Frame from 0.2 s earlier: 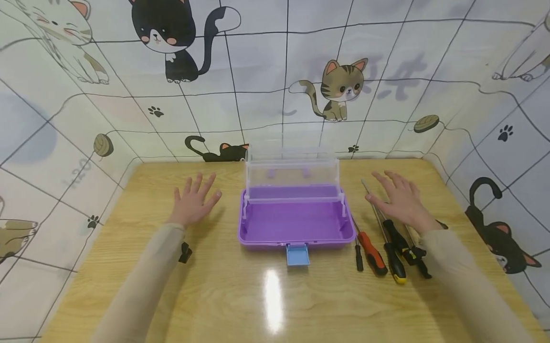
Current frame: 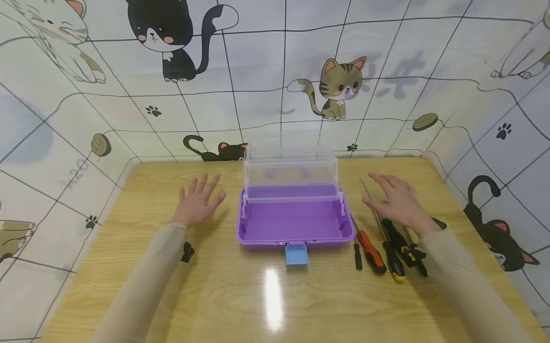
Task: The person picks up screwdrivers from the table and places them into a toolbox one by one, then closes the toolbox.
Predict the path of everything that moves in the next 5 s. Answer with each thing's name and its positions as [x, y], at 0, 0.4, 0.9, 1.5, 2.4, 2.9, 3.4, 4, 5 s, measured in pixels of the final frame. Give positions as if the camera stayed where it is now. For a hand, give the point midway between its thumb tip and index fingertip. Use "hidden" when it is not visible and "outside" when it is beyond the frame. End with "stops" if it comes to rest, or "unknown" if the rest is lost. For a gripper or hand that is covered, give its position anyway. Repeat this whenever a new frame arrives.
red and black screwdriver: [365, 241] [365, 241] [365, 241] [365, 241] [365, 241] [365, 241] [366, 241] [365, 237] [382, 225]
left hand: [225, 184] [231, 187] [240, 198] [250, 212] [255, 217] stops
right hand: [370, 186] [367, 191] [364, 195] [365, 208] [369, 233] [371, 239] [368, 243] [371, 240] [389, 228]

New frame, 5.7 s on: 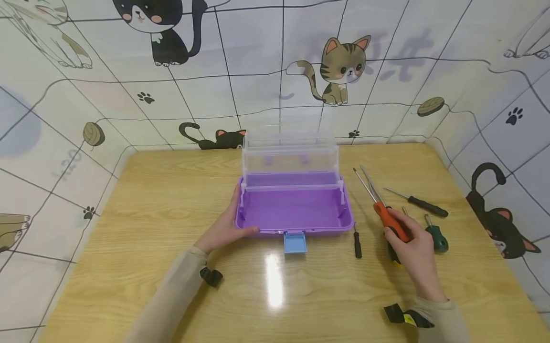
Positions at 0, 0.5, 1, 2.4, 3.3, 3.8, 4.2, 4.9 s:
red and black screwdriver: [383, 212] [379, 210] [376, 209] [366, 199] [352, 203] [343, 205] [337, 206] [327, 210]
right hand: [391, 218] [387, 217] [385, 215] [378, 204] [362, 206] [353, 210] [347, 210] [336, 214]

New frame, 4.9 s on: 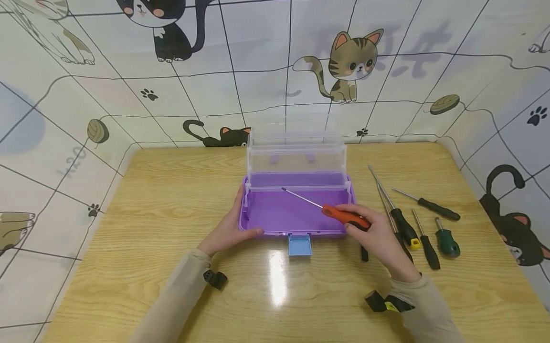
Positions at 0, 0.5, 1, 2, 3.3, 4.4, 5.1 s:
red and black screwdriver: [333, 212] [323, 213] [317, 214] [306, 218] [300, 228] stops
right hand: [343, 217] [335, 218] [330, 217] [318, 219] [311, 220] [323, 215] [340, 214]

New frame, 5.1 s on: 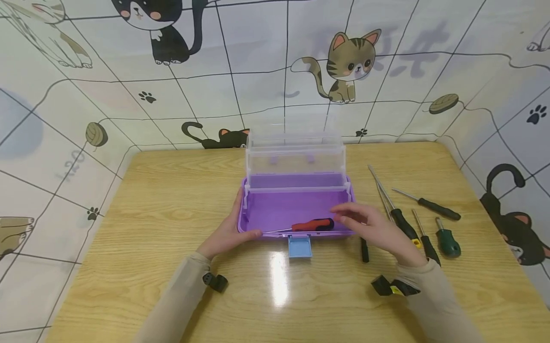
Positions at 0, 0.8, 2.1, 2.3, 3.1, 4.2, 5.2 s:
right hand: [339, 215] [367, 210] [409, 220] [409, 224] [414, 218] stops

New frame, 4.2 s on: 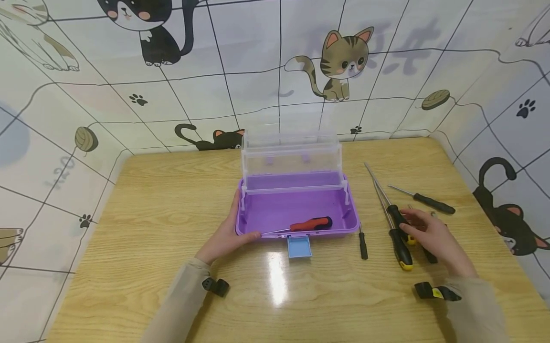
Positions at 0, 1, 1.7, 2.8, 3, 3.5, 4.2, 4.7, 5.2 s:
long black and yellow screwdriver: [392, 207] [395, 206] [404, 208] [402, 207] [400, 207] [401, 205] [403, 197] [409, 190] [411, 189]
right hand: [404, 217] [406, 215] [416, 212] [414, 212] [413, 213] [415, 211] [417, 203] [423, 197] [426, 195]

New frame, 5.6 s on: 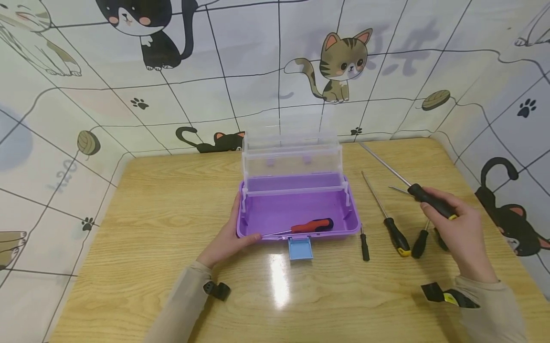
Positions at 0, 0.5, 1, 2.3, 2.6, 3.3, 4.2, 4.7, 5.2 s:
long black and yellow screwdriver: [412, 188] [410, 188] [401, 189] [365, 199] [359, 203] [349, 206] [336, 219] [330, 219] [320, 218]
right hand: [427, 196] [427, 196] [418, 197] [382, 205] [376, 208] [364, 210] [351, 223] [345, 223] [335, 221]

